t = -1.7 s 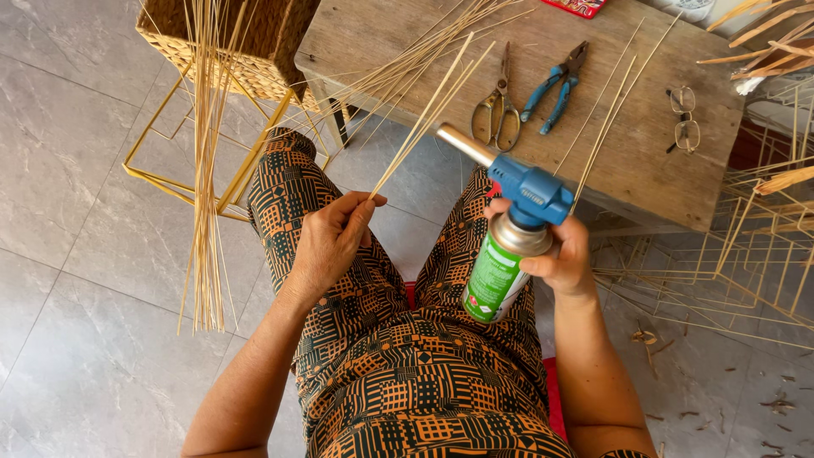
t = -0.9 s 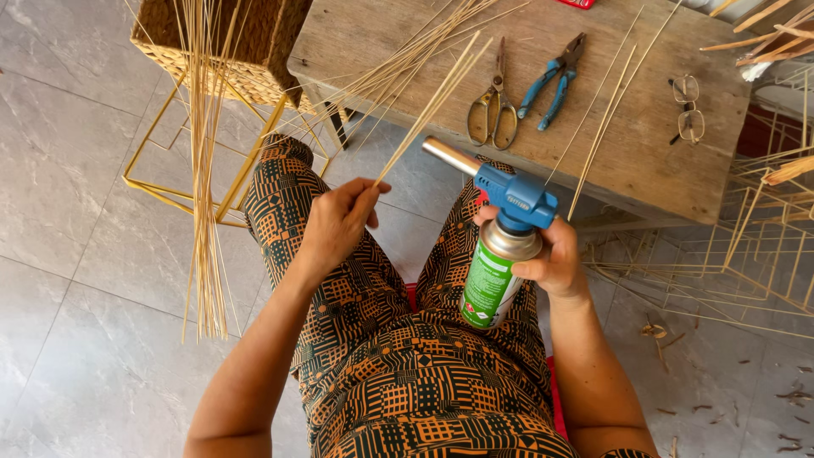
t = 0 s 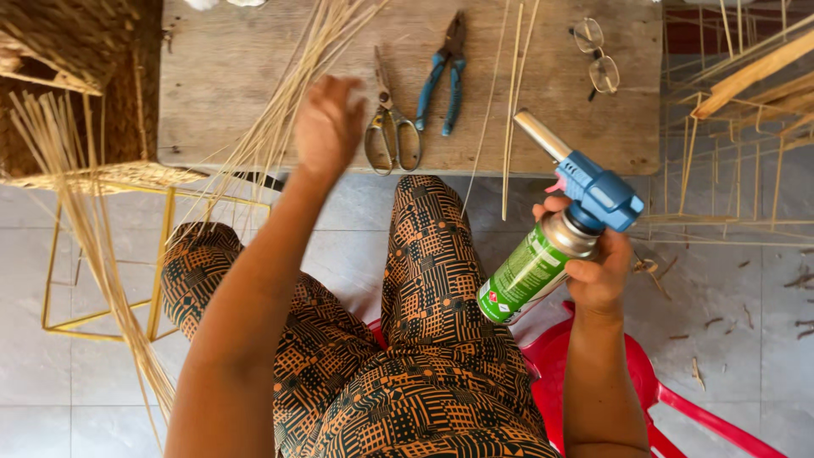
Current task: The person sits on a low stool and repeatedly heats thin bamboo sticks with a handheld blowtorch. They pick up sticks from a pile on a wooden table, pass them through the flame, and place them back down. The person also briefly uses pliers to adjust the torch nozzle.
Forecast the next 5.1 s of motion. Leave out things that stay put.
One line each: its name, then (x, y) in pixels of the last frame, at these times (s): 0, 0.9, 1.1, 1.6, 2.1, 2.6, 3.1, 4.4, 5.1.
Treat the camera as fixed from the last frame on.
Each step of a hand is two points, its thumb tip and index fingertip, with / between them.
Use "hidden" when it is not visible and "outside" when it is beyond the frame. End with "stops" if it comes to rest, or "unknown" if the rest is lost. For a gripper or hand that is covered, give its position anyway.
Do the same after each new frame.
blue blowtorch with green gas canister: (570, 232) (586, 237) (583, 237) (497, 255) (403, 278) (396, 272) (450, 276) (487, 183) (470, 222)
small bunch of thin bamboo sticks: (513, 95) (508, 88) (482, 107) (287, 201) (343, 212) (335, 221) (247, 246) (306, 234) (278, 253)
left hand: (361, 99)/(357, 85) (464, 160)/(459, 151) (430, 181)/(434, 180) (323, 279)/(342, 276) (358, 311)/(377, 309) (357, 286)/(372, 276) (303, 293)/(319, 280) (307, 326)/(322, 313) (300, 322)/(320, 310)
right hand: (570, 263)/(569, 195) (586, 268)/(584, 206) (585, 271)/(579, 201) (509, 291)/(488, 204) (423, 310)/(380, 238) (414, 305)/(375, 235) (467, 312)/(429, 236) (499, 224)/(478, 137) (484, 259)/(455, 178)

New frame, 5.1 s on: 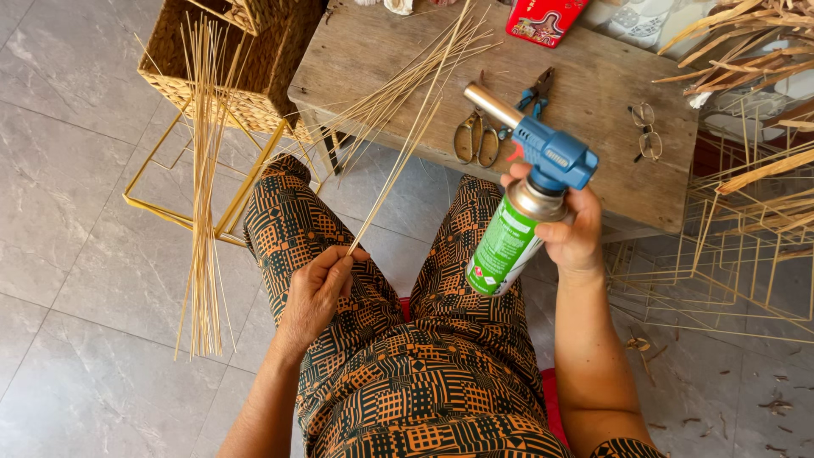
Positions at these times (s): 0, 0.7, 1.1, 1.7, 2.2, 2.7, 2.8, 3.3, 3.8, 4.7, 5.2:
blue blowtorch with green gas canister: (535, 198) (506, 234) (543, 191) (562, 174) (485, 201) (468, 206) (466, 208) (482, 198) (497, 200) (514, 212) (534, 186)
small bunch of thin bamboo sticks: (410, 145) (415, 137) (417, 148) (424, 141) (333, 106) (338, 267) (340, 284) (370, 260) (415, 180) (402, 158) (402, 153)
left hand: (348, 257)/(365, 256) (361, 247)/(377, 244) (360, 250)/(376, 251) (357, 258)/(372, 259) (388, 196)/(400, 188) (434, 207)/(438, 194) (434, 211)/(439, 198) (384, 208)/(413, 202) (384, 235)/(397, 235) (370, 229)/(380, 226) (359, 232)/(362, 218)
right hand: (540, 230)/(532, 162) (516, 264)/(487, 207) (550, 222)/(538, 151) (565, 202)/(562, 135) (498, 227)/(482, 164) (477, 231)/(465, 172) (477, 233)/(463, 172) (486, 221)/(476, 163) (501, 225)/(498, 153) (519, 239)/(508, 171) (532, 214)/(529, 146)

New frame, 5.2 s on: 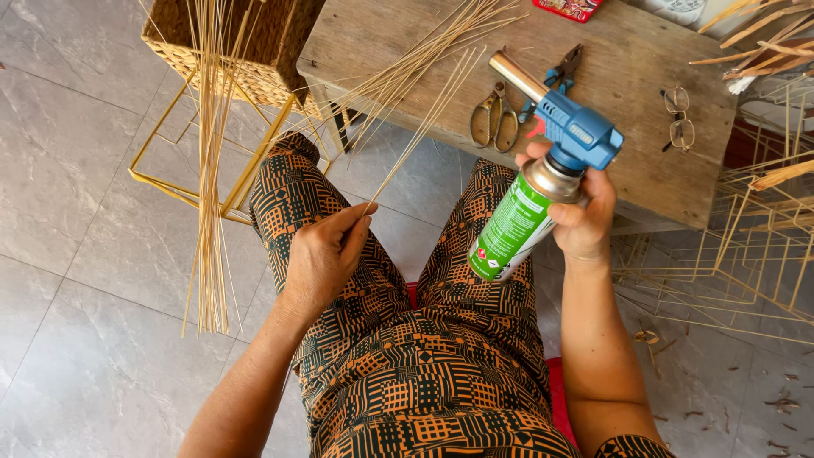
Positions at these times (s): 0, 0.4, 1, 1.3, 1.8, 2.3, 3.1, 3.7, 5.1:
blue blowtorch with green gas canister: (553, 178) (528, 200) (517, 215) (535, 197) (546, 209) (563, 224) (441, 190) (444, 185) (411, 193)
small bunch of thin bamboo sticks: (415, 137) (413, 142) (406, 150) (407, 139) (408, 92) hidden hidden hidden hidden
left hand: (367, 219)/(370, 205) (363, 220)/(366, 206) (370, 219)/(385, 216) (368, 211)/(389, 217) (389, 130)/(397, 132) (449, 56)/(437, 17) (449, 223)/(423, 130) (460, 210)/(425, 133) (432, 213)/(395, 138)
right hand: (549, 208)/(551, 134) (533, 227)/(527, 160) (523, 244)/(512, 178) (536, 225)/(531, 157) (548, 234)/(546, 175) (559, 247)/(570, 190) (443, 209)/(461, 152) (502, 116)/(522, 95) (523, 99)/(556, 81)

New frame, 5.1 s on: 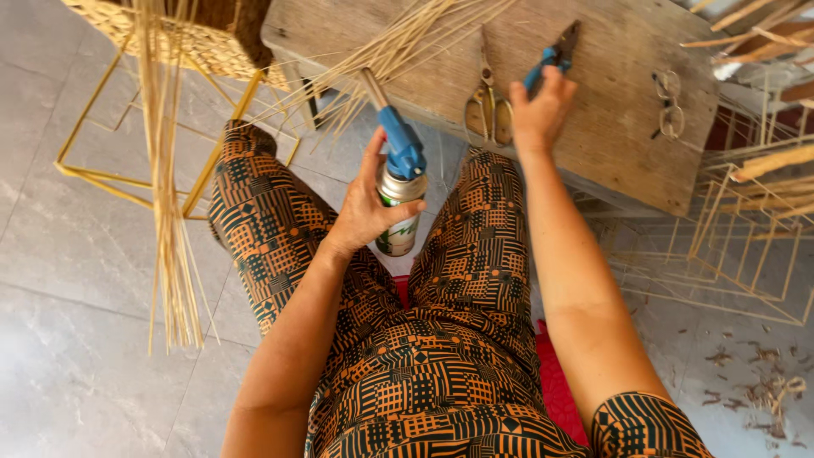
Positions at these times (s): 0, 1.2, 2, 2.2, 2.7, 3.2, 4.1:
blue blowtorch with green gas canister: (401, 186) (416, 179) (411, 172) (407, 173) (443, 134) (444, 128) (418, 182)
blue-handled pliers: (551, 61) (551, 217) (520, 244) (512, 258) (562, 148) (579, 167) (554, 267)
left hand: (424, 207)/(382, 125) (447, 210)/(396, 103) (445, 202)/(387, 93) (442, 202)/(382, 94) (472, 166)/(416, 59) (477, 164)/(425, 60) (450, 217)/(393, 102)
right hand: (512, 78)/(547, 59) (551, 275)/(535, 248) (528, 309)/(533, 281) (545, 322)/(529, 311) (554, 160)/(564, 140) (552, 172)/(559, 152) (561, 321)/(556, 310)

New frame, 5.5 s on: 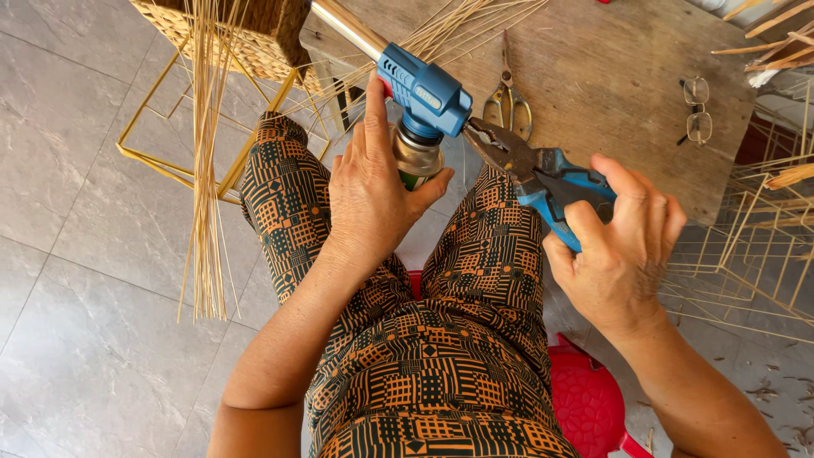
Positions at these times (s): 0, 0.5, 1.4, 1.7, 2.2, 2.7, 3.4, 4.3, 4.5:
blue blowtorch with green gas canister: (417, 144) (421, 137) (426, 139) (426, 136) (430, 134) (445, 148) (451, 178) (467, 174) (467, 174)
blue-handled pliers: (541, 178) (555, 176) (554, 188) (550, 191) (548, 195) (550, 210) (566, 217) hidden hidden
left hand: (447, 176)/(367, 75) (447, 173)/(372, 60) (453, 174)/(373, 68) (452, 172)/(373, 67) (453, 168)/(378, 68) (485, 191)/(412, 60) (480, 226)/(451, 87) (486, 212)/(464, 107) (488, 211)/(462, 102)
right hand: (557, 230)/(574, 219) (562, 221)/(577, 207) (565, 225)/(574, 213) (550, 230)/(564, 209) (542, 231)/(552, 213) (540, 260)/(538, 231) (549, 266)/(552, 255) (578, 110)/(592, 109) (569, 99)/(584, 97)

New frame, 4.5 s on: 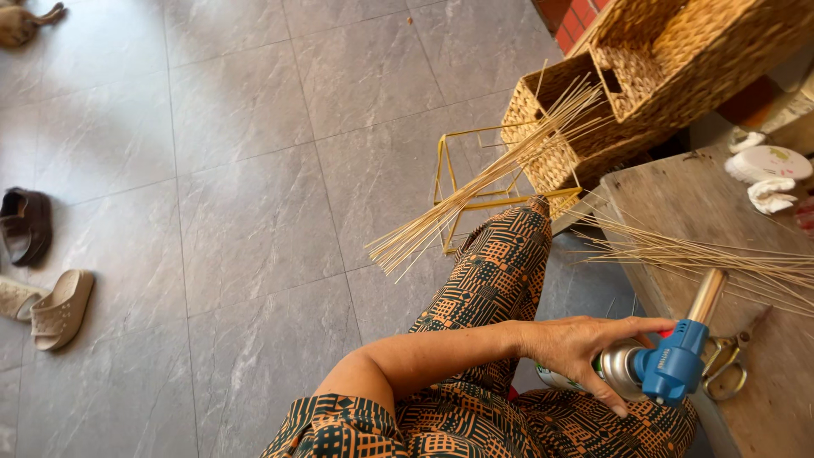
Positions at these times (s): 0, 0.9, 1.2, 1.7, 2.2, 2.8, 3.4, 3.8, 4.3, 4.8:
blue blowtorch with green gas canister: (626, 370) (636, 380) (627, 398) (617, 403) (605, 409) (549, 415) (548, 420) (593, 409) (594, 367) (602, 375)
left hand: (615, 415)/(677, 320) (630, 422)/(688, 333) (613, 440)/(684, 359) (601, 443)/(675, 367) (589, 448)/(665, 378) (529, 456)/(606, 387) outside/(606, 394) (578, 449)/(650, 381) (585, 405)/(637, 325) (594, 412)/(648, 337)
right hand: (753, 408)/(772, 423) (725, 367)/(747, 370) (676, 377)/(698, 368) (676, 407)/(684, 375) (707, 385)/(678, 364) (753, 366)/(687, 316) (778, 375)/(734, 323) (763, 366)/(731, 343) (619, 376)/(624, 347) (565, 379)/(587, 347)

